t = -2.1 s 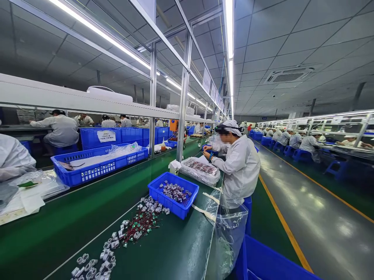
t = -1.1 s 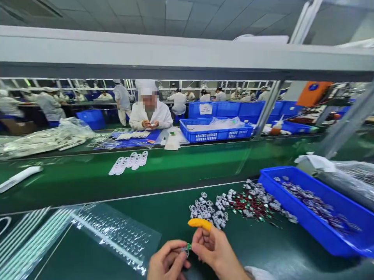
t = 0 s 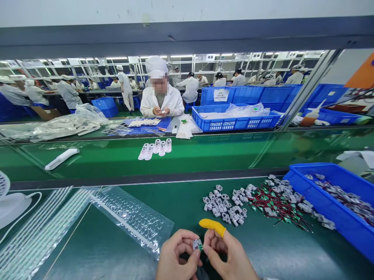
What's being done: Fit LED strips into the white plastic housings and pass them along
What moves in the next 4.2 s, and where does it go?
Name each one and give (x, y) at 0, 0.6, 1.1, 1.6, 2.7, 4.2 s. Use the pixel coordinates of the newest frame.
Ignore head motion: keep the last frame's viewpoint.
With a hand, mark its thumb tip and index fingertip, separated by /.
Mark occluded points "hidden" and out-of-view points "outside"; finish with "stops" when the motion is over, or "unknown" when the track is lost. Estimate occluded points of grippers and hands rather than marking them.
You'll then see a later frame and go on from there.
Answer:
small grey plastic housing: (197, 244) (217, 231) (315, 208) hidden hidden hidden
green circuit board with wires: (201, 247) (221, 234) hidden hidden hidden hidden
small grey plastic housing: hidden hidden (208, 208) (224, 232) (213, 208) (219, 249)
pile of red-wired circuit boards: (272, 204) (272, 204) (272, 204) (272, 204) (267, 210) (266, 209)
left hand: (205, 248)/(198, 239) (210, 249)/(208, 231) (207, 222)/(217, 212) (222, 233)/(231, 230) (217, 206)/(219, 210) (222, 238)/(222, 246)
right hand: (204, 243)/(203, 240) (231, 235)/(225, 223) (327, 209)/(321, 197) (267, 195)/(263, 195) (258, 178)/(253, 177) (262, 216)/(255, 216)

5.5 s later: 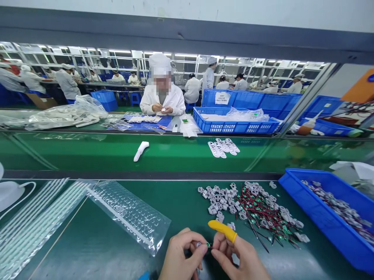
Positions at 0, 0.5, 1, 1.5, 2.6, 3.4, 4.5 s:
white plastic handle shell: (141, 151) (141, 151) (141, 151) (141, 151) (141, 151) (190, 152) (199, 212)
small grey plastic housing: (200, 246) (204, 242) (203, 245) (202, 248) (230, 220) hidden (221, 228)
green circuit board with wires: (209, 245) (208, 249) (207, 248) (206, 252) (235, 224) hidden hidden
left hand: (208, 243)/(208, 248) (209, 244)/(205, 235) (204, 247)/(207, 242) (199, 249)/(209, 246) (205, 249)/(204, 230) (194, 236)/(194, 235) (212, 228)/(220, 224)
right hand: (213, 245)/(214, 248) (208, 245)/(212, 247) (208, 246)/(210, 246) (207, 249)/(211, 250) (242, 226)/(241, 215) (192, 168)/(192, 164) unknown

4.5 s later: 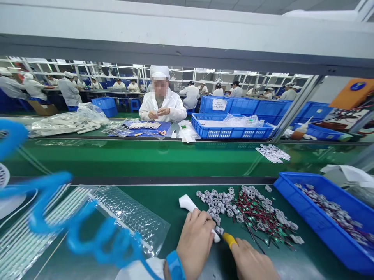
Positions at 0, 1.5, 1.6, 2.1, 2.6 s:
white plastic handle shell: (197, 214) (182, 201) stops
small grey plastic housing: (219, 231) (200, 246) (198, 249) (191, 252) (192, 241)
green circuit board with wires: hidden (205, 245) (203, 249) (198, 248) (194, 246)
left hand: (211, 231)/(218, 227) (209, 248)/(205, 243) (209, 251)/(203, 247) (197, 247)/(198, 255) (194, 240)/(193, 237)

